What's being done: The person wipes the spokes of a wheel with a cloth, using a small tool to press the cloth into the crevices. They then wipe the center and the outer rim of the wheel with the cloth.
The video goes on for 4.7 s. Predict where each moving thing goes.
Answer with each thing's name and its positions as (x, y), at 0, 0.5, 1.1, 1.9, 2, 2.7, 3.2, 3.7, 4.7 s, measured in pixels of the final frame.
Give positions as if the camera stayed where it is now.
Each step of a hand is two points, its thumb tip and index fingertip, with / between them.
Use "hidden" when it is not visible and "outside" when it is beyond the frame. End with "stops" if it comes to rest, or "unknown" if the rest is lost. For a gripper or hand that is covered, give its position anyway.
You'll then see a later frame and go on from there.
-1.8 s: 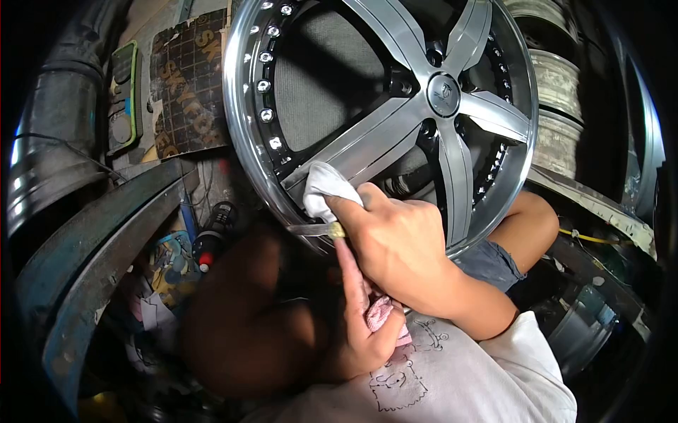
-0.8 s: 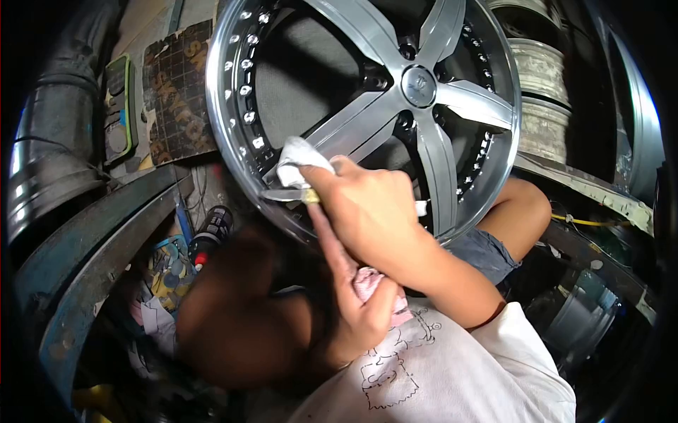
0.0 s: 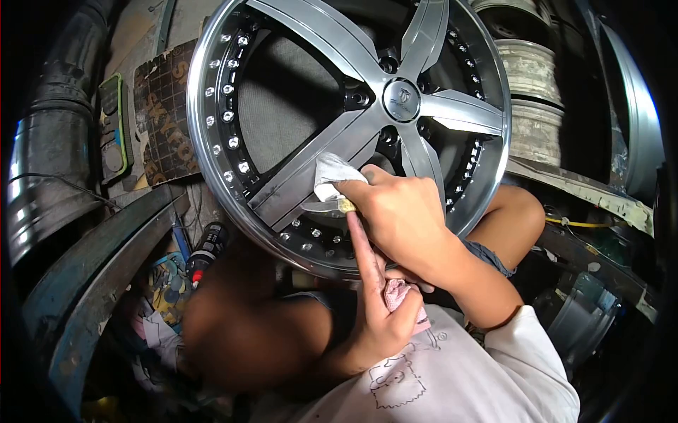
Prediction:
white cloth: (334, 174) (324, 160) (348, 161) (353, 149) (365, 161) (325, 205) (294, 213) (296, 214) (286, 209)
small knife with yellowish handle: (333, 206) (325, 190) (351, 192) (361, 177) (371, 188) (343, 237) (294, 246) (296, 247) (289, 240)
pink cloth: (402, 299) (402, 291) (412, 292) (413, 289) (418, 291) (413, 345) (384, 362) (357, 359) (364, 366)
left hand: (409, 293)/(346, 218) (412, 281)/(337, 211) (420, 294)/(367, 214) (421, 287)/(382, 207) (418, 291)/(387, 210) (418, 337)/(438, 314) (394, 350)/(417, 336) (371, 337)/(394, 334) (375, 347)/(399, 345)
right hand: (357, 207)/(351, 193) (358, 193)/(340, 172) (370, 195)/(358, 177) (378, 184)/(362, 157) (379, 194)/(365, 169) (349, 235)/(331, 209) (316, 238)/(317, 232) (312, 248)/(309, 232) (305, 236)/(300, 226)

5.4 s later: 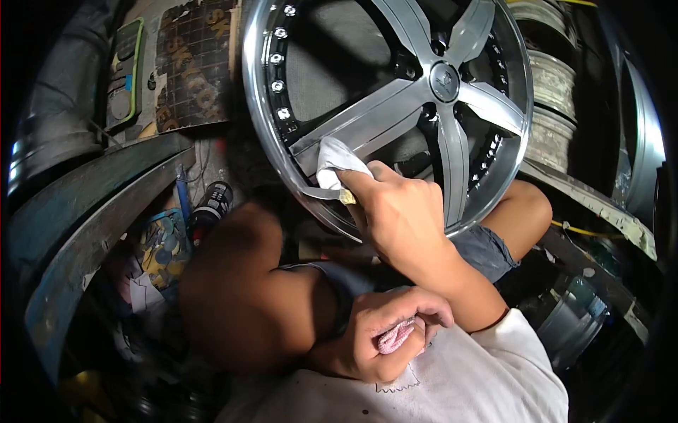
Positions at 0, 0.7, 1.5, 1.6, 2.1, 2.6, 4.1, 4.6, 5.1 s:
white cloth: (338, 162) (326, 157) (335, 171) (318, 146) (324, 151) (468, 269) (495, 283) (500, 285) (475, 286)
small knife with yellowish handle: (335, 195) (322, 191) (329, 205) (316, 178) (327, 179) (494, 265) (514, 268) (496, 278) (485, 283)
pink cloth: (396, 335) (407, 345) (409, 350) (404, 348) (403, 339) (403, 302) (470, 310) (475, 312) (478, 312)
left hand: (416, 313)/(441, 316) (422, 327)/(440, 337) (418, 333)/(436, 339) (413, 337)/(433, 340) (407, 323)/(427, 332) (418, 278)/(430, 254) (502, 273)/(492, 258) (475, 301)/(493, 280) (476, 313)/(479, 309)
right hand: (359, 194)/(351, 184) (348, 191)/(344, 182) (358, 204)/(363, 202) (348, 188)/(345, 177) (348, 195)/(339, 174) (470, 277)/(459, 258) (505, 294)/(495, 277) (512, 300)/(496, 299) (483, 281)/(481, 277)

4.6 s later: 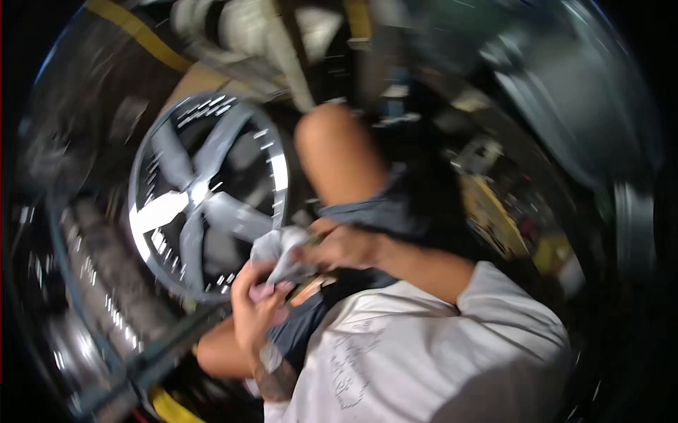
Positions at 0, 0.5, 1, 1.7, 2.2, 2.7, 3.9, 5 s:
white cloth: (282, 252) (425, 215) (442, 179) hidden hidden hidden (426, 147) (181, 261)
small knife with yellowish handle: (378, 206) (446, 194) hidden hidden hidden hidden (457, 127) hidden
pink cloth: (267, 296) (365, 270) (371, 290) (370, 281) (370, 277) (368, 277) (324, 283) (216, 290)
left hand: (280, 283)/(263, 258) (379, 268)/(384, 259) (381, 279)/(379, 296) (382, 267)/(383, 292) (381, 263)/(384, 287) (381, 263)/(384, 287) (328, 257)/(340, 278) (207, 286)/(213, 270)
right hand: (290, 256)/(289, 267) (430, 200)/(426, 197) (437, 185)/(442, 183) (387, 193)/(385, 187) (376, 167)/(381, 161) (425, 174)/(420, 170) (433, 129)/(427, 128) (180, 284)/(175, 279)

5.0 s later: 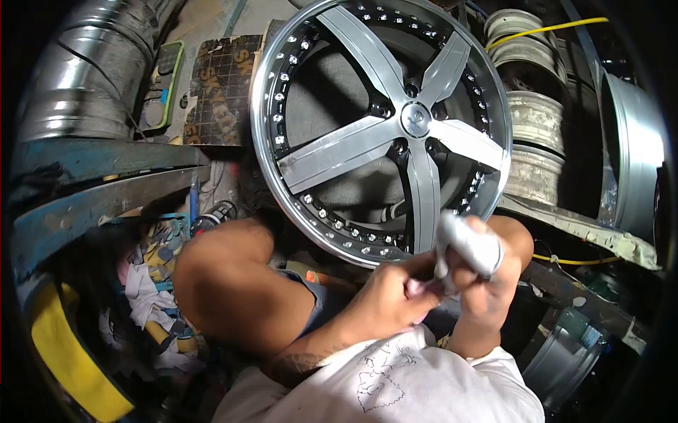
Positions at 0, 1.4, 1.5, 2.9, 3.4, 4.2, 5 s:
white cloth: (466, 245) (315, 175) (315, 180) (316, 186) (316, 183) (305, 172) (306, 174)
small knife with yellowish handle: hidden (312, 206) (311, 212) (308, 217) (309, 213) (298, 202) (297, 206)
pink cloth: (420, 290) (379, 284) (375, 288) (367, 310) (361, 306) (357, 301) (355, 303)
left hand: (441, 291)/(439, 270) (388, 279)/(377, 270) (382, 286)/(376, 274) (370, 310)/(369, 297) (368, 306)/(363, 296) stops
right hand: (441, 264)/(442, 250) (336, 201)/(302, 161) (335, 206)/(306, 169) (320, 211)/(319, 196) (322, 211)/(318, 195) (309, 203)/(307, 184) (315, 212)/(308, 186)

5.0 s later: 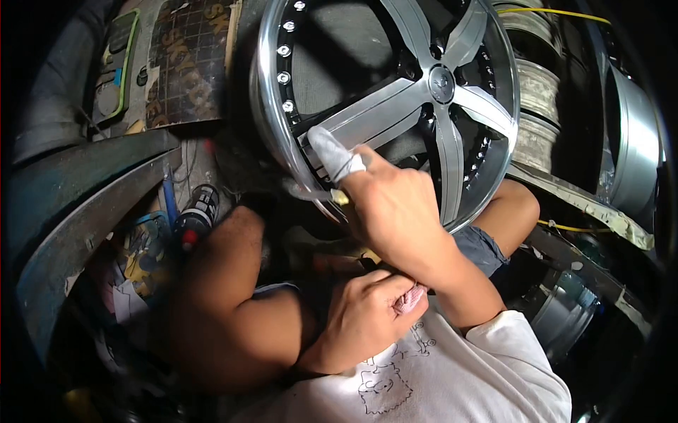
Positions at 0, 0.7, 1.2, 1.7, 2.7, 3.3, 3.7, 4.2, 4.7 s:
white cloth: (335, 153) (327, 154) (325, 156) (324, 157) (326, 167) (323, 157) (328, 173) (330, 176) (335, 169)
small knife with yellowish handle: (326, 196) (317, 197) (319, 197) (315, 197) (322, 208) (313, 200) (324, 211) (325, 212) (340, 209)
right hand: (352, 201)/(338, 169) (343, 195)/(343, 186) (341, 200)/(347, 196) (339, 196)/(345, 194) (341, 202)/(347, 202) (344, 198)/(343, 192) (349, 206)/(357, 210) (351, 207)/(351, 201) (371, 196)/(376, 192)

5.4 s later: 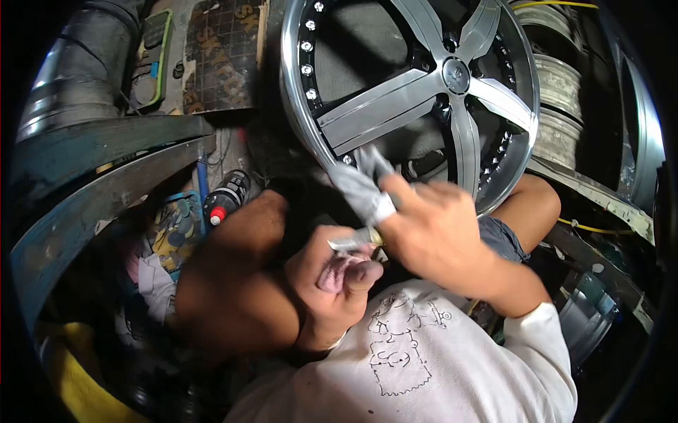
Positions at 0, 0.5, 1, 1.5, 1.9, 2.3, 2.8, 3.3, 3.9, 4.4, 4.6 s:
white cloth: (361, 188) (470, 313) (481, 258) (462, 234) (393, 176) (342, 148) (336, 147) (334, 148) (339, 149) (335, 144) (333, 143)
small knife with yellowish handle: (361, 239) (430, 351) hidden hidden hidden hidden hidden hidden hidden hidden hidden
pink cloth: (339, 272) (386, 314) (406, 303) (396, 271) (421, 284) (400, 258) (391, 263) (393, 269) (391, 274) stops
left hand: (375, 248)/(363, 245) (410, 311)/(411, 301) (428, 295)/(434, 267) (412, 259)/(397, 265) (442, 277)/(429, 271) (421, 243)/(411, 237) (412, 242)/(400, 243) (416, 252)/(403, 244) (417, 250)/(406, 251) (416, 254)/(402, 247) (413, 249)/(399, 252)
right hand: (378, 221)/(345, 170) (476, 323)/(450, 312) (479, 278)/(530, 190) (479, 239)/(498, 211) (385, 155)/(395, 142) (355, 134)/(354, 120) (346, 144)/(340, 129) (348, 147)/(342, 134) (348, 147)/(344, 140) (344, 137)/(343, 129) (344, 138)/(348, 137)

